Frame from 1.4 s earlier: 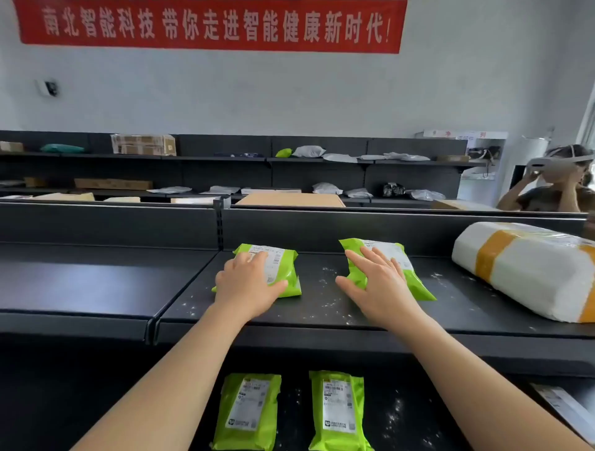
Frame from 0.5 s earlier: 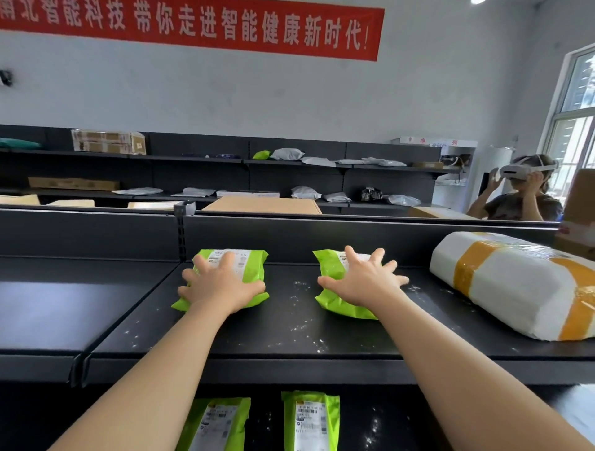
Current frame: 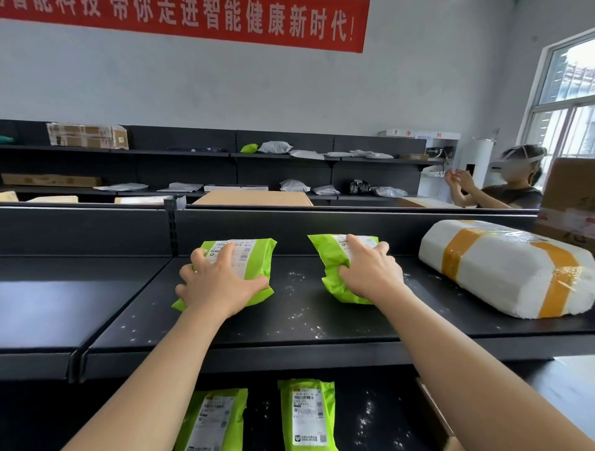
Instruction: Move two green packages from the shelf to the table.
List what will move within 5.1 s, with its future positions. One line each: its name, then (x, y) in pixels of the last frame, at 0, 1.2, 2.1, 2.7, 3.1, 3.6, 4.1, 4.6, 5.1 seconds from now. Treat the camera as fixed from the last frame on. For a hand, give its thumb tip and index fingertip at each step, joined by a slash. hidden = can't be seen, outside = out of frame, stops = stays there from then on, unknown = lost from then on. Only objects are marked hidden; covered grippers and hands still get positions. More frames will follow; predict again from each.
flat green mailer package: (229, 272) outside outside outside outside outside outside outside outside
puffy green mailer package: (351, 268) outside hidden hidden hidden hidden hidden hidden hidden
left hand: (266, 277)/(230, 243) outside unknown
right hand: (345, 266)/(349, 241) outside unknown

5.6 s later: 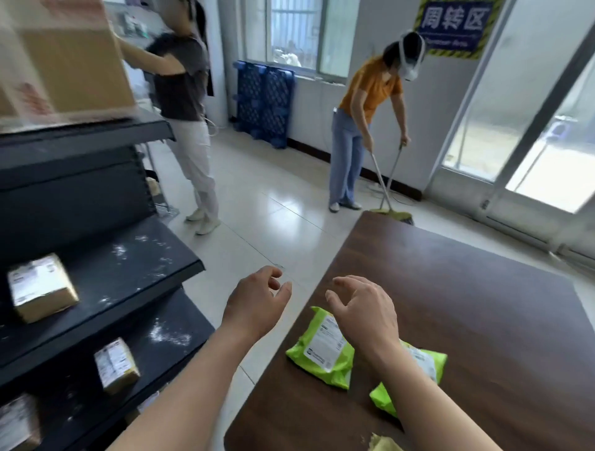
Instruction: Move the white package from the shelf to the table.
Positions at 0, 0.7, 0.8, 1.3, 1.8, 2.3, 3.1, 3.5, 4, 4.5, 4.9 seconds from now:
white package with orange tape: hidden outside outside outside outside outside outside outside outside (433, 404) (589, 416)
left hand: (289, 279)/(281, 272) outside outside unknown
right hand: (330, 289)/(332, 278) outside/(7, 239) outside outside outside outside outside outside outside/(38, 219) (514, 417)/(558, 349) outside

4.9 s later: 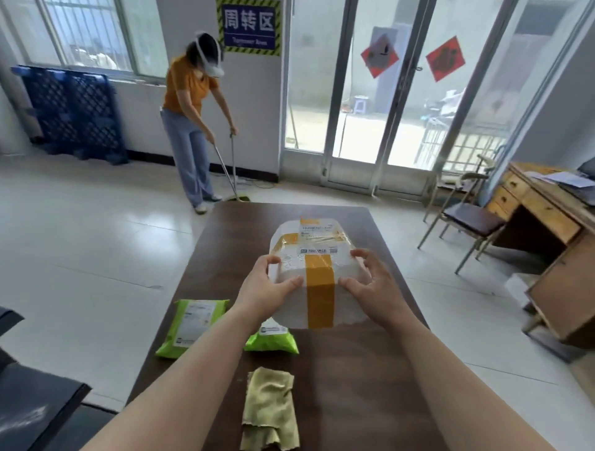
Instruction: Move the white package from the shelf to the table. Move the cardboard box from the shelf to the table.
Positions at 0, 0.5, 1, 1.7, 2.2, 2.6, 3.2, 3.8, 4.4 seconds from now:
white package with orange tape: (315, 272) (341, 299) (342, 311) (334, 319) stops
left hand: (301, 274)/(280, 258) (336, 307)/(317, 290) (336, 327)/(320, 308) (330, 304)/(319, 297) (254, 285)/(247, 275) (15, 322)/(12, 311) unknown
right hand: (338, 275)/(348, 250) (362, 310)/(370, 289) (362, 328)/(369, 307) (349, 306)/(351, 286) (272, 284)/(270, 262) (73, 317)/(71, 283) outside outside outside

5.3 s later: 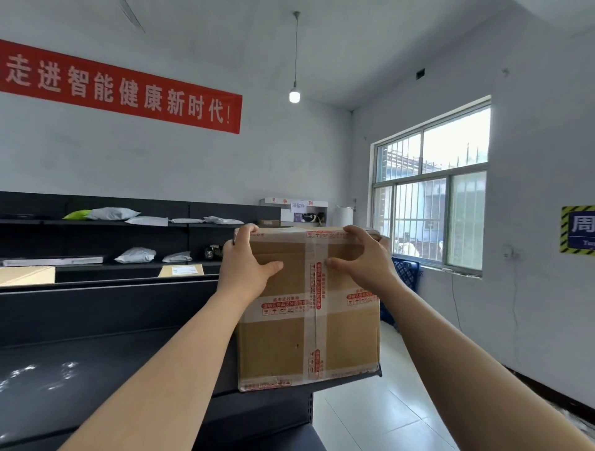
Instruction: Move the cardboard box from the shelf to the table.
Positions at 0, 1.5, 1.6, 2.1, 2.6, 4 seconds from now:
large taped cardboard box: (310, 307) outside outside hidden hidden hidden
left hand: (280, 258)/(257, 225) outside/(548, 419) outside unknown

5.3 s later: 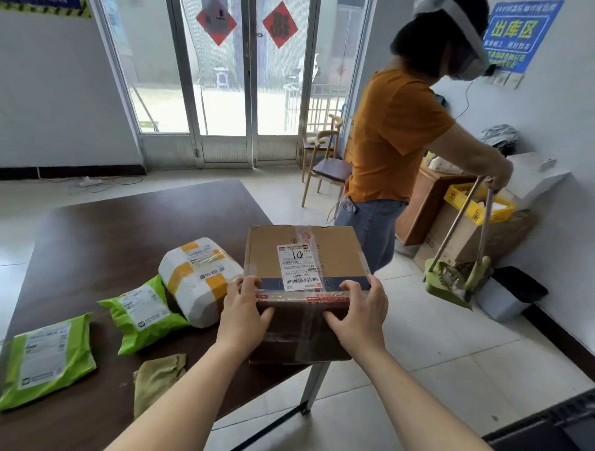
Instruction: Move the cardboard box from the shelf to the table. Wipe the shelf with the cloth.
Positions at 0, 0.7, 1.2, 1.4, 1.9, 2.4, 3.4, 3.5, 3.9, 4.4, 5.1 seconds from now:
olive-yellow cloth: (156, 383) (156, 383) (156, 383) (156, 383) (163, 391) (92, 382) hidden hidden hidden hidden hidden
left hand: (273, 306)/(262, 280) (162, 335)/(162, 337) (82, 423)/(86, 415) (114, 418)/(114, 409) (146, 393)/(143, 393) (69, 371)/(71, 367) unknown
right hand: (323, 309)/(341, 285) (232, 320)/(228, 304) (183, 376)/(178, 366) (183, 377)/(182, 367) (181, 376)/(187, 363) (144, 363)/(141, 337) unknown

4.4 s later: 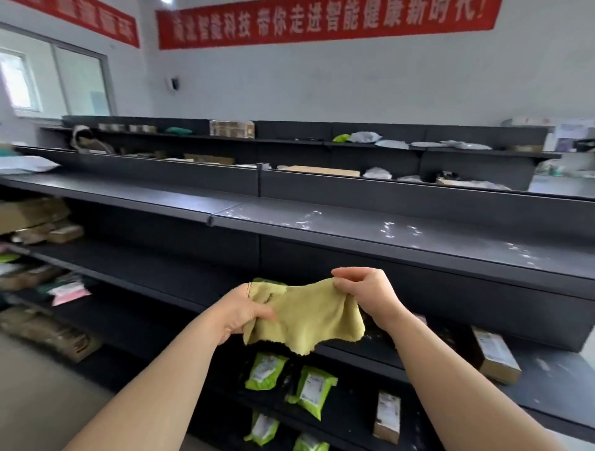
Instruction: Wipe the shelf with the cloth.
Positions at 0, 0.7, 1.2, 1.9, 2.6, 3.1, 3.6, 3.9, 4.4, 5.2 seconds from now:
olive-yellow cloth: (303, 314) (273, 277) (256, 259) (274, 240) (279, 232) (263, 222) (251, 222) (249, 226) (268, 233) (267, 218)
left hand: (279, 322)/(276, 297) (258, 274)/(258, 254) (234, 231)/(235, 229) (252, 215)/(250, 214) (213, 211)/(216, 209) (212, 213)/(217, 209) (208, 212)/(214, 208) (206, 209)/(214, 208) (211, 207)/(216, 210) (232, 206)/(237, 204)
right hand: (334, 281)/(330, 273) (295, 247)/(285, 239) (279, 224)/(273, 222) (278, 214)/(280, 214) (270, 216)/(266, 224) (251, 210)/(243, 210) (239, 211)/(225, 207) (236, 217)/(219, 212) (259, 220)/(240, 217) (257, 208)/(243, 204)

